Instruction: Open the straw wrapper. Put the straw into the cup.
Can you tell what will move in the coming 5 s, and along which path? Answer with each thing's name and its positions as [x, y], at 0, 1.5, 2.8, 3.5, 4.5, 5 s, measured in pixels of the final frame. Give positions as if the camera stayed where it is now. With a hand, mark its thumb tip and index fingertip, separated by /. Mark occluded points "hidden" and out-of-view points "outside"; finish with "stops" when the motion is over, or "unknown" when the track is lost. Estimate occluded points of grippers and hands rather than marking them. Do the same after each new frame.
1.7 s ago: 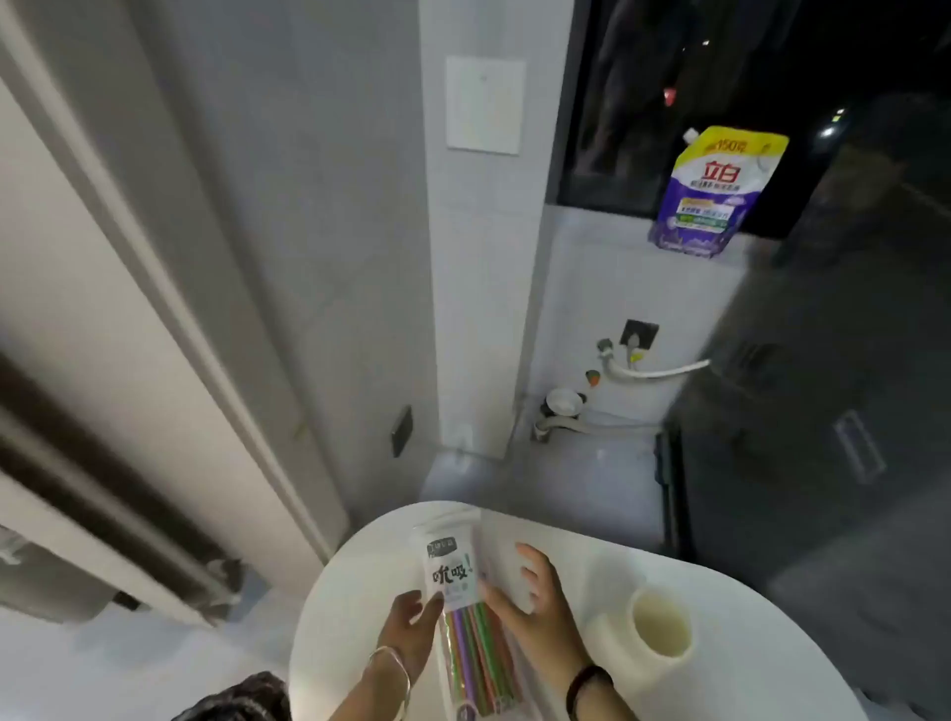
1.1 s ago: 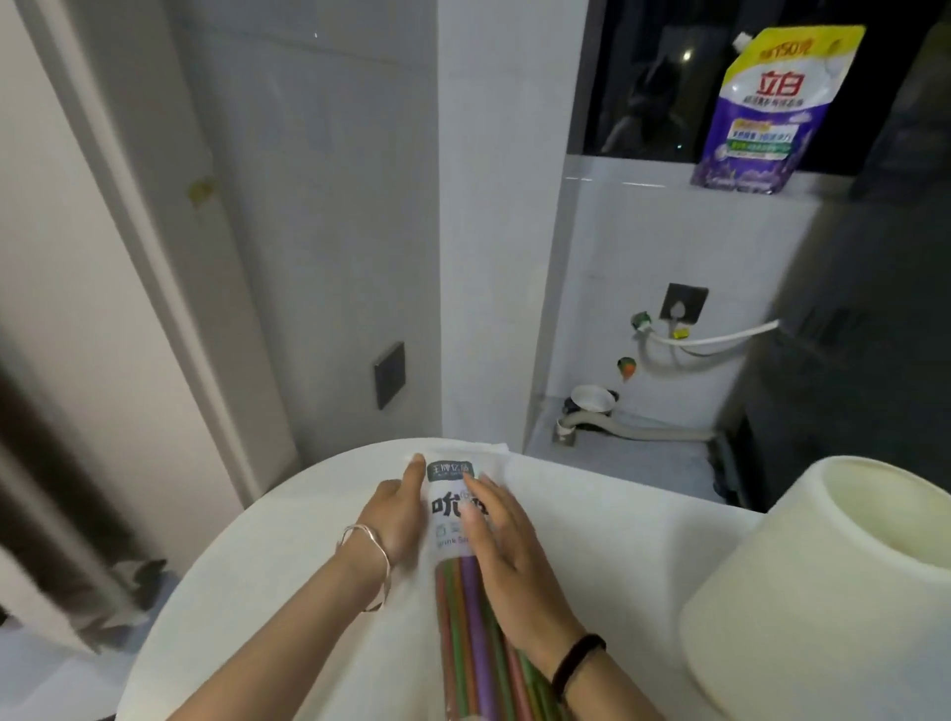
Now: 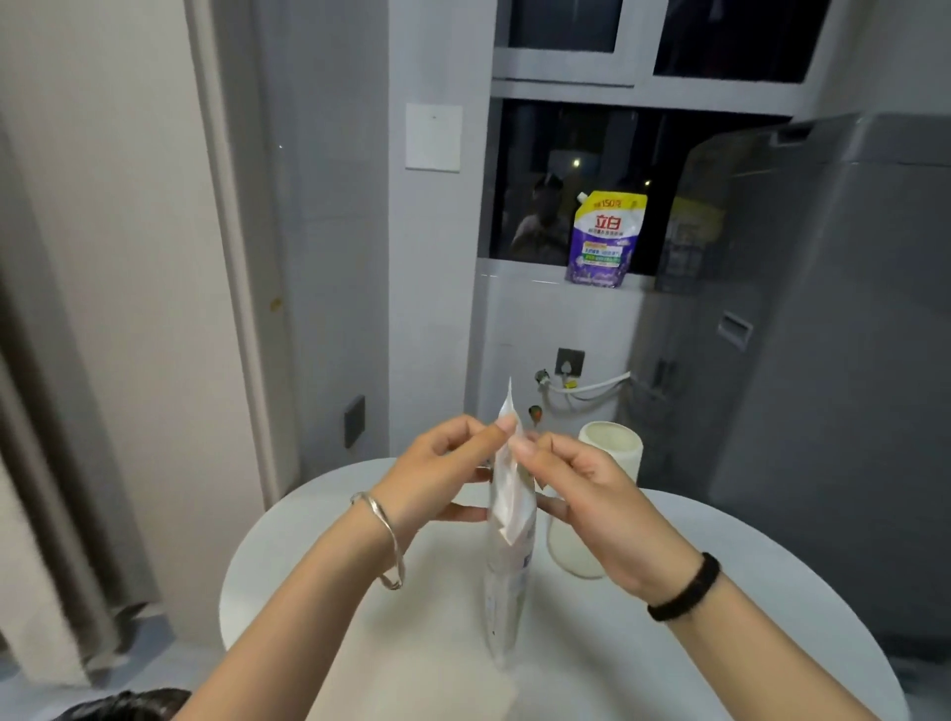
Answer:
plastic straw package: [508, 532] [464, 557] [401, 434] [417, 523] [446, 478] [436, 455]
bunch of green, pink and yellow straws: hidden hidden hidden hidden [645, 425] [822, 346]
left hand: [515, 412]/[503, 450] [463, 443]/[484, 477] [516, 489]/[457, 459] [489, 498]/[499, 496] [533, 437]/[557, 436] [518, 417]/[532, 427]
right hand: [518, 445]/[506, 478] [472, 453]/[468, 490] [570, 488]/[521, 479] [550, 494]/[546, 507] [594, 406]/[589, 419] [771, 327]/[754, 356]

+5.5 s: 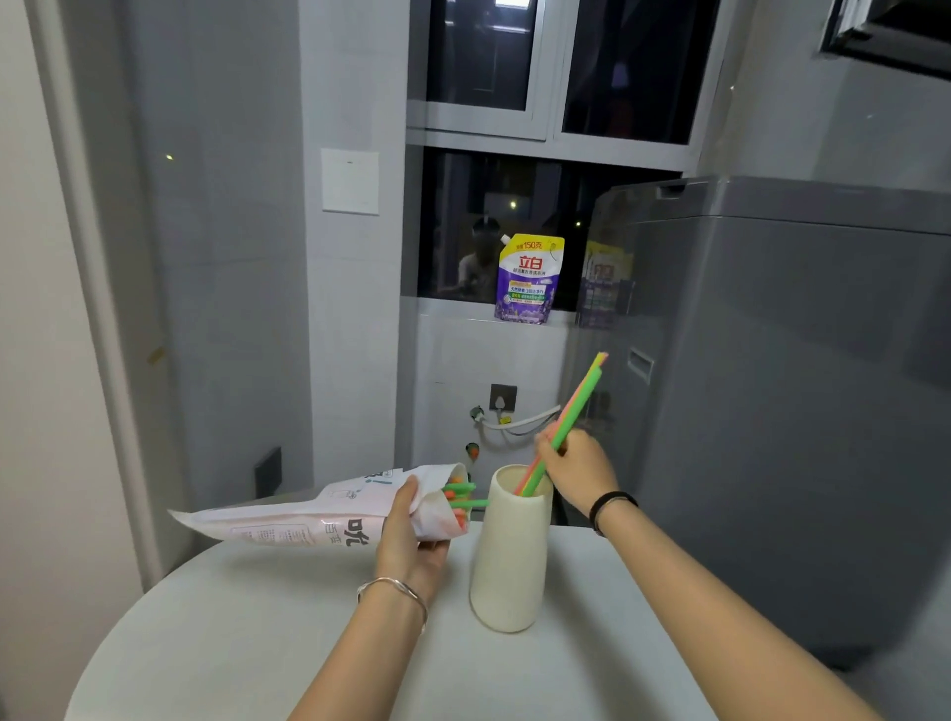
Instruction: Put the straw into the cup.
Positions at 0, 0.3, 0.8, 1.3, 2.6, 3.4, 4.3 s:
plastic straw package: [334, 511] [339, 510] [311, 519] [260, 544] [301, 557] [319, 529] [337, 535]
bunch of green, pink and yellow straws: [556, 440] [537, 471] [549, 476] stops
bunch of green and pink straws: hidden hidden hidden [460, 508] [606, 464] [652, 386] [617, 408]
left hand: [425, 474]/[434, 479] [427, 478]/[440, 481] [408, 477]/[417, 478] [376, 490]/[389, 500] [401, 486]/[403, 495] [407, 482]/[407, 490] [415, 500]/[425, 501]
right hand: [538, 435]/[538, 456] [527, 461]/[528, 463] [459, 472]/[459, 488] [499, 467]/[505, 483] [553, 429]/[547, 457] [615, 357]/[597, 393] [588, 382]/[578, 414]

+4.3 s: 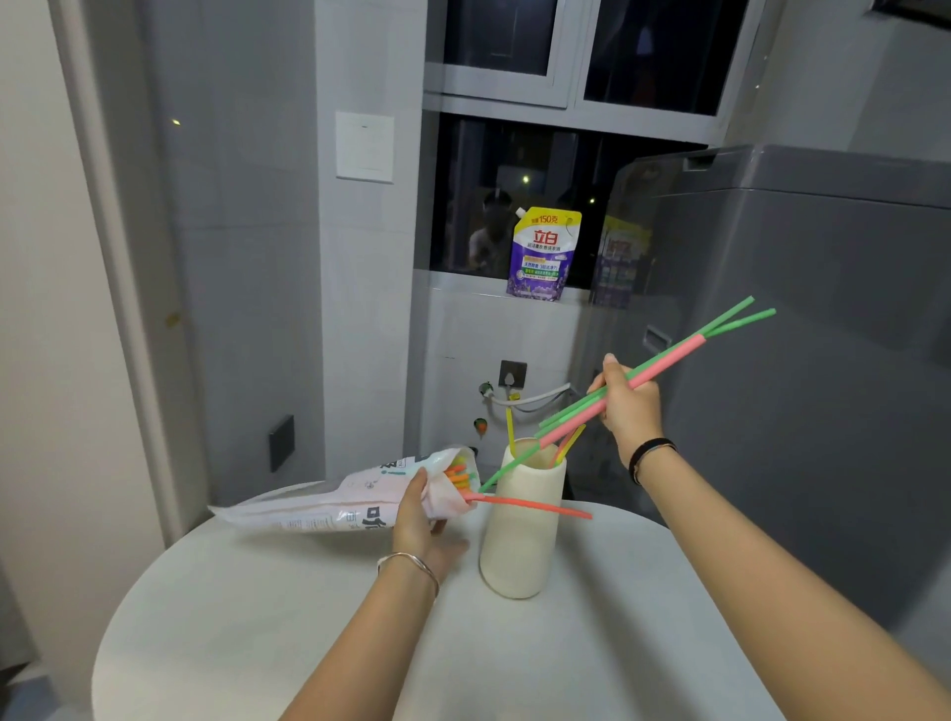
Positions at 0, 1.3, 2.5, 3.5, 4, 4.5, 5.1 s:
plastic straw package: [352, 500] [298, 502] [312, 489] [245, 512] [297, 501] [302, 490] [321, 474]
bunch of green and pink straws: [636, 384] [711, 298] [549, 438] hidden hidden hidden hidden
pair of red and green straws: hidden [494, 494] [508, 486] [490, 498] [522, 468] [663, 373] [596, 378]
left hand: [429, 469]/[438, 471] [389, 475]/[377, 478] [405, 465]/[399, 465] [364, 449]/[355, 475] [410, 442]/[402, 463] [408, 447]/[392, 462] [425, 447]/[417, 452]
right hand: [607, 356]/[596, 389] [661, 284]/[645, 325] [546, 390]/[567, 396] [562, 443]/[554, 459] [509, 434]/[479, 453] [672, 316]/[670, 353] [587, 337]/[587, 370]

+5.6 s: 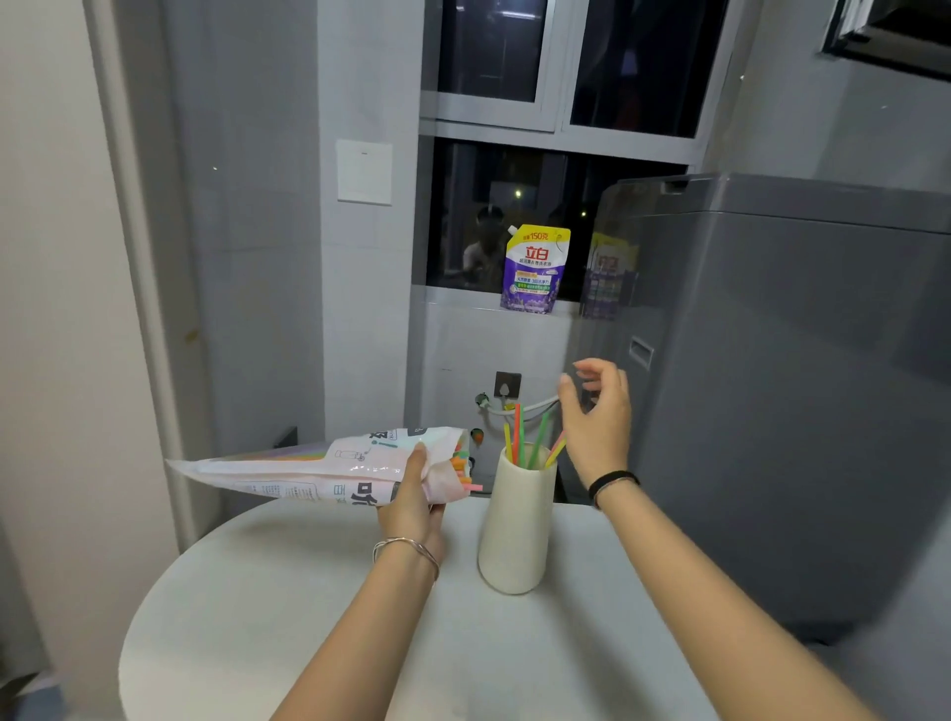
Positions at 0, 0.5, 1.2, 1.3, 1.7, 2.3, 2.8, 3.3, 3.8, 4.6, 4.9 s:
plastic straw package: [330, 470] [350, 400] [304, 486] [302, 487] [316, 484] [332, 495] [341, 485] [320, 486] [321, 488] [351, 490] [349, 488]
pair of purple and orange straws: hidden hidden [469, 434] [468, 434] [496, 423] [633, 362] hidden hidden hidden hidden hidden
bunch of yellow, red, purple and blue straws: hidden hidden hidden hidden hidden hidden hidden [472, 451] [499, 438] [579, 420] [638, 373]
left hand: [429, 446]/[423, 453] [464, 453]/[429, 440] [409, 447]/[406, 453] [402, 442]/[404, 447] [416, 447]/[413, 448] [421, 453]/[413, 459] [427, 455]/[421, 458] [409, 450]/[399, 456] [410, 445]/[401, 451] [443, 448]/[430, 454] [430, 445]/[416, 454]
right hand: [564, 377]/[572, 368] [498, 454]/[467, 444] [481, 405]/[462, 424] [490, 403]/[470, 427] [519, 400]/[514, 424] [653, 328]/[626, 361] [546, 391]/[555, 390] [509, 420]/[512, 437] [520, 404]/[512, 422] [528, 400]/[525, 409] [598, 357]/[581, 378]

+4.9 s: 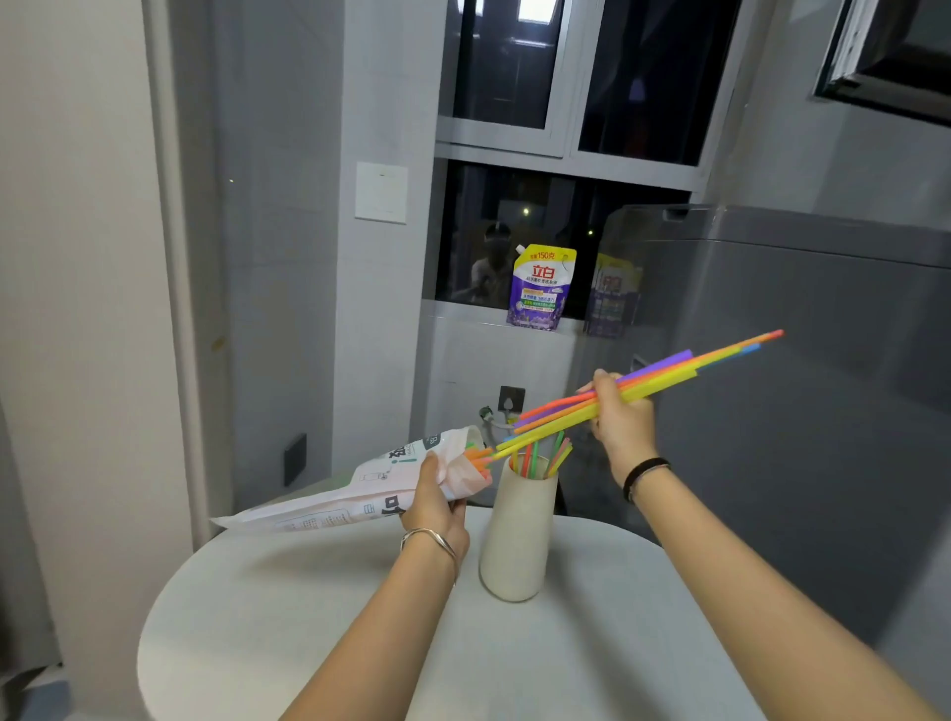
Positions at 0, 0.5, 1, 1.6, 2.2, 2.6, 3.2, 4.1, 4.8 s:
plastic straw package: [361, 491] [359, 492] [359, 492] [359, 492] [357, 445] [356, 450] [343, 438] [369, 490] [373, 491]
bunch of yellow, red, purple and blue straws: [632, 388] [645, 353] [548, 433] [541, 453] [541, 453] [541, 453] [541, 453] hidden hidden
bunch of green, yellow and pink straws: hidden hidden hidden hidden hidden hidden hidden [505, 450] [617, 412]
left hand: [438, 452]/[425, 460] [435, 458]/[418, 464] [432, 464]/[421, 467] [433, 465]/[429, 466] [452, 440]/[438, 440] [450, 449]/[433, 447] [441, 438]/[422, 439] [440, 456]/[436, 459] [442, 457]/[433, 461]
right hand: [598, 373]/[582, 392] [620, 345]/[603, 371] [528, 416]/[538, 431] [536, 400]/[541, 381] [499, 440]/[490, 433] [512, 435]/[501, 419] [513, 446]/[501, 453] [543, 421]/[527, 438] [613, 383]/[601, 409]

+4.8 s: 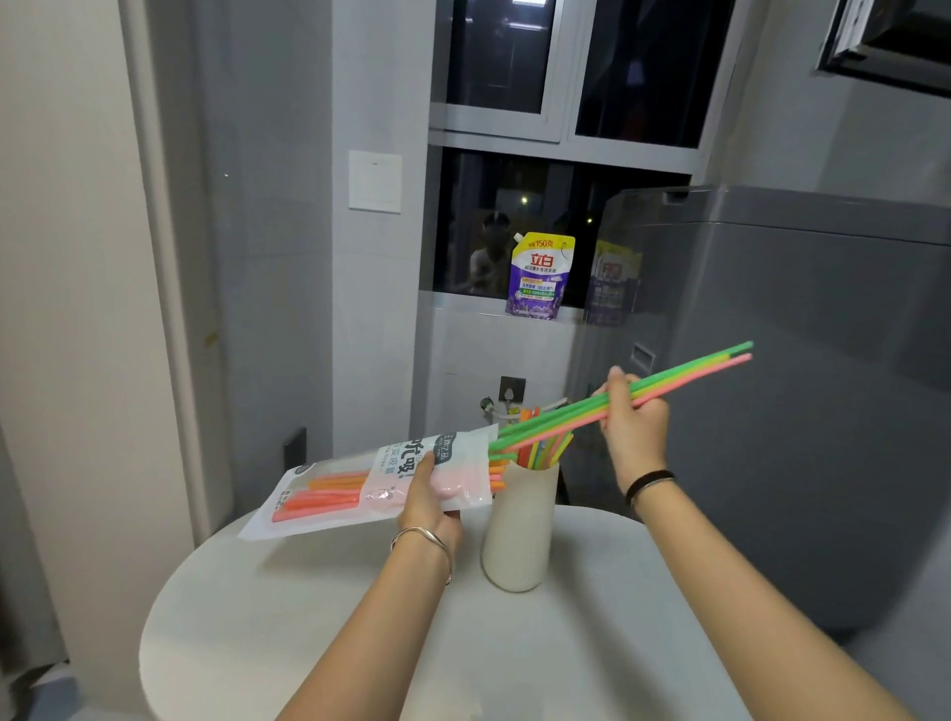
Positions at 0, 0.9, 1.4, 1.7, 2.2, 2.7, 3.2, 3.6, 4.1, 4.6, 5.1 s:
plastic straw package: [371, 485] [365, 478] [365, 478] [360, 475] [353, 392] [311, 458] [325, 485] [323, 484] [351, 481] [358, 487] [367, 482]
bunch of green, yellow and pink straws: [618, 400] [544, 425] [531, 446] [531, 446] [531, 446] hidden hidden hidden hidden hidden hidden
bunch of orange, green and pink straws: hidden hidden hidden hidden hidden [473, 462] [488, 456] [521, 446] [600, 421] [645, 356] [682, 349]
left hand: [440, 449]/[431, 453] [431, 452]/[424, 450] [431, 451]/[420, 452] [431, 448]/[419, 448] [454, 431]/[430, 425] [403, 435]/[387, 448] [412, 450]/[401, 462] [404, 450]/[394, 459] [426, 446]/[416, 456] [427, 456]/[415, 467] [435, 454]/[425, 461]
right hand: [613, 370]/[602, 397] [533, 391]/[554, 385] [522, 394]/[551, 334] [517, 401]/[524, 368] [509, 458]/[484, 456] [518, 444]/[509, 456] [551, 409]/[503, 445] [551, 420]/[546, 434] [568, 397]/[551, 422] [634, 334]/[606, 374] [676, 325]/[646, 360]

